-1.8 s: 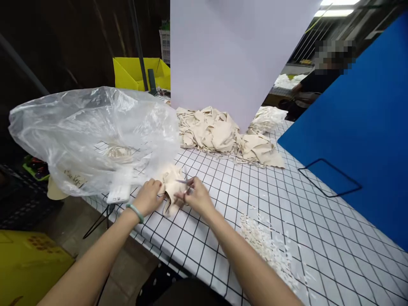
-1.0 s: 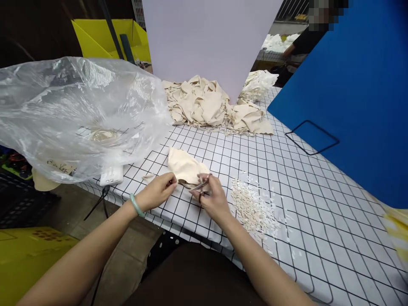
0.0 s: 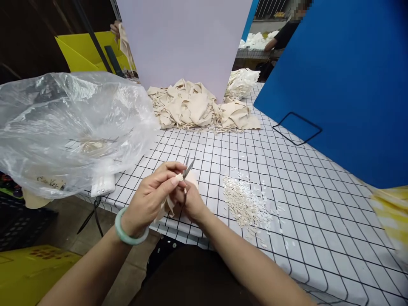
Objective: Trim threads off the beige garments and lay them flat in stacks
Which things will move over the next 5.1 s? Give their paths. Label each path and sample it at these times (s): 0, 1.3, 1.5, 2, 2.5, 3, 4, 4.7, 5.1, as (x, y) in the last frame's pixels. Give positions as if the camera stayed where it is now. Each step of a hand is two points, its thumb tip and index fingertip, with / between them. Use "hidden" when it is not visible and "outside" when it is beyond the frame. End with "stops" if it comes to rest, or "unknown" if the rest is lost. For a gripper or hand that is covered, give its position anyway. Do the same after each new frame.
beige strappy garment: (182, 185) (190, 190) (190, 189) (194, 189) (163, 182) (169, 177) (173, 189) (176, 188) (189, 192)
metal scissors: (186, 173) (221, 212) (221, 212) (248, 212) (199, 191) (199, 175) (202, 182) (216, 203) (224, 213)
left hand: (179, 178)/(187, 189) (212, 202)/(216, 209) (213, 202)/(219, 212) (224, 203)/(226, 214) (151, 172)/(152, 169) (175, 169)/(178, 171) (182, 178)/(187, 188) (197, 188)/(204, 199) (214, 197)/(215, 209)
right hand: (167, 189)/(173, 187) (207, 222)/(227, 229) (209, 221)/(231, 230) (233, 213)/(242, 225) (188, 194)/(194, 189) (192, 180)/(193, 175) (185, 187)/(186, 179) (204, 211)/(213, 214) (210, 218)/(229, 230)

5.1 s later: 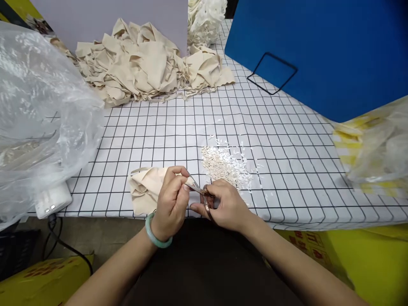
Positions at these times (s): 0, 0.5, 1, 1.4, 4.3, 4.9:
metal scissors: (203, 193) (202, 193) (214, 192) (207, 181) hidden hidden
left hand: (186, 183)/(192, 194) (189, 185)/(196, 196) (206, 181)/(211, 190) (227, 195)/(224, 168) unknown
right hand: (188, 205)/(211, 208) (189, 203)/(214, 207) (206, 198)/(228, 208) (213, 186)/(215, 194) unknown

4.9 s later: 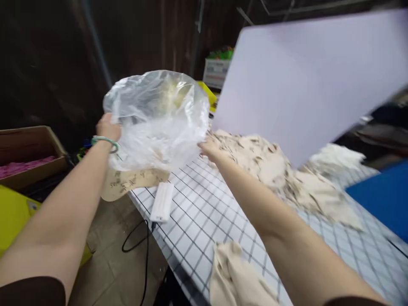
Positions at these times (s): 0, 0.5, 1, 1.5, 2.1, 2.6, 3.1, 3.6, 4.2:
beige strappy garment: (239, 279) (239, 279) (259, 256) (251, 229) (238, 226) (229, 229) (228, 238) (251, 199) (353, 265)
large clear plastic bag: (157, 122) (165, 139) stops
left hand: (114, 112)/(115, 108) (239, 229)/(242, 220) (247, 239)/(244, 234) (251, 227)/(244, 220) (246, 177)/(244, 170) (267, 283)/(270, 284) (211, 209)/(211, 208) (271, 180)/(264, 174) (240, 241)/(233, 224)
right hand: (195, 142)/(197, 137) (314, 295)/(304, 286) (318, 267)/(314, 264) (273, 241)/(269, 224) (273, 236)/(273, 239) (233, 209)/(237, 212) (224, 210)/(221, 209) (256, 188)/(260, 187) outside

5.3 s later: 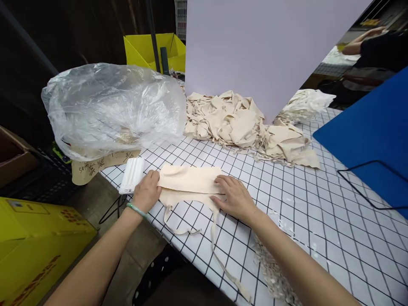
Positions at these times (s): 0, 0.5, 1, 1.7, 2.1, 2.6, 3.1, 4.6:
left hand: (157, 186)/(159, 183) (165, 166)/(168, 159) (211, 208)/(219, 211) (220, 219)/(222, 222) (223, 219)/(223, 222) (219, 195)/(224, 195) (220, 192)/(219, 196) (210, 188)/(209, 191)
right hand: (215, 194)/(216, 183) (221, 172)/(224, 174) (224, 227)/(214, 225) (222, 223)/(213, 222) (236, 182)/(234, 192) (230, 183)/(223, 189) (220, 195)/(221, 205) (214, 190)/(212, 194)

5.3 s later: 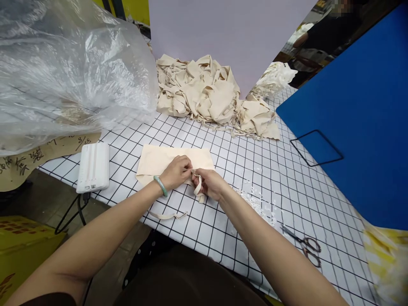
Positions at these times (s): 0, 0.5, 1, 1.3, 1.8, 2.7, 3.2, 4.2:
beige strappy garment: (175, 162) (176, 166) (181, 176) (174, 177) (175, 172) (168, 171) (168, 176) (177, 169)
left hand: (190, 170)/(191, 173) (198, 172)/(202, 160) (161, 170)/(168, 162) (142, 201)/(159, 190) (157, 190)/(159, 195) (156, 193)/(159, 197) (155, 188)/(156, 190) (158, 171)/(162, 174)
right hand: (194, 173)/(194, 177) (210, 213)/(212, 198) (194, 227)/(188, 219) (186, 240)/(182, 243) (200, 161)/(203, 156) (186, 138)/(185, 144) (148, 189)/(152, 204) (159, 177)/(159, 181)

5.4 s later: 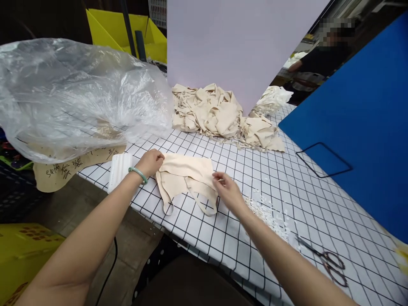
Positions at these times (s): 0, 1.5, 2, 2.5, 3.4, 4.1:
beige strappy garment: (187, 176) (194, 173) (181, 161) stops
left hand: (162, 161)/(164, 162) (168, 164)/(165, 161) (154, 146)/(156, 141) (171, 157)/(166, 147) (189, 155)/(187, 147) (219, 117)/(218, 106)
right hand: (211, 181)/(210, 178) (218, 161)/(223, 161) (210, 149)/(210, 143) (191, 156)/(194, 146) (171, 152)/(169, 139) (222, 116)/(224, 113)

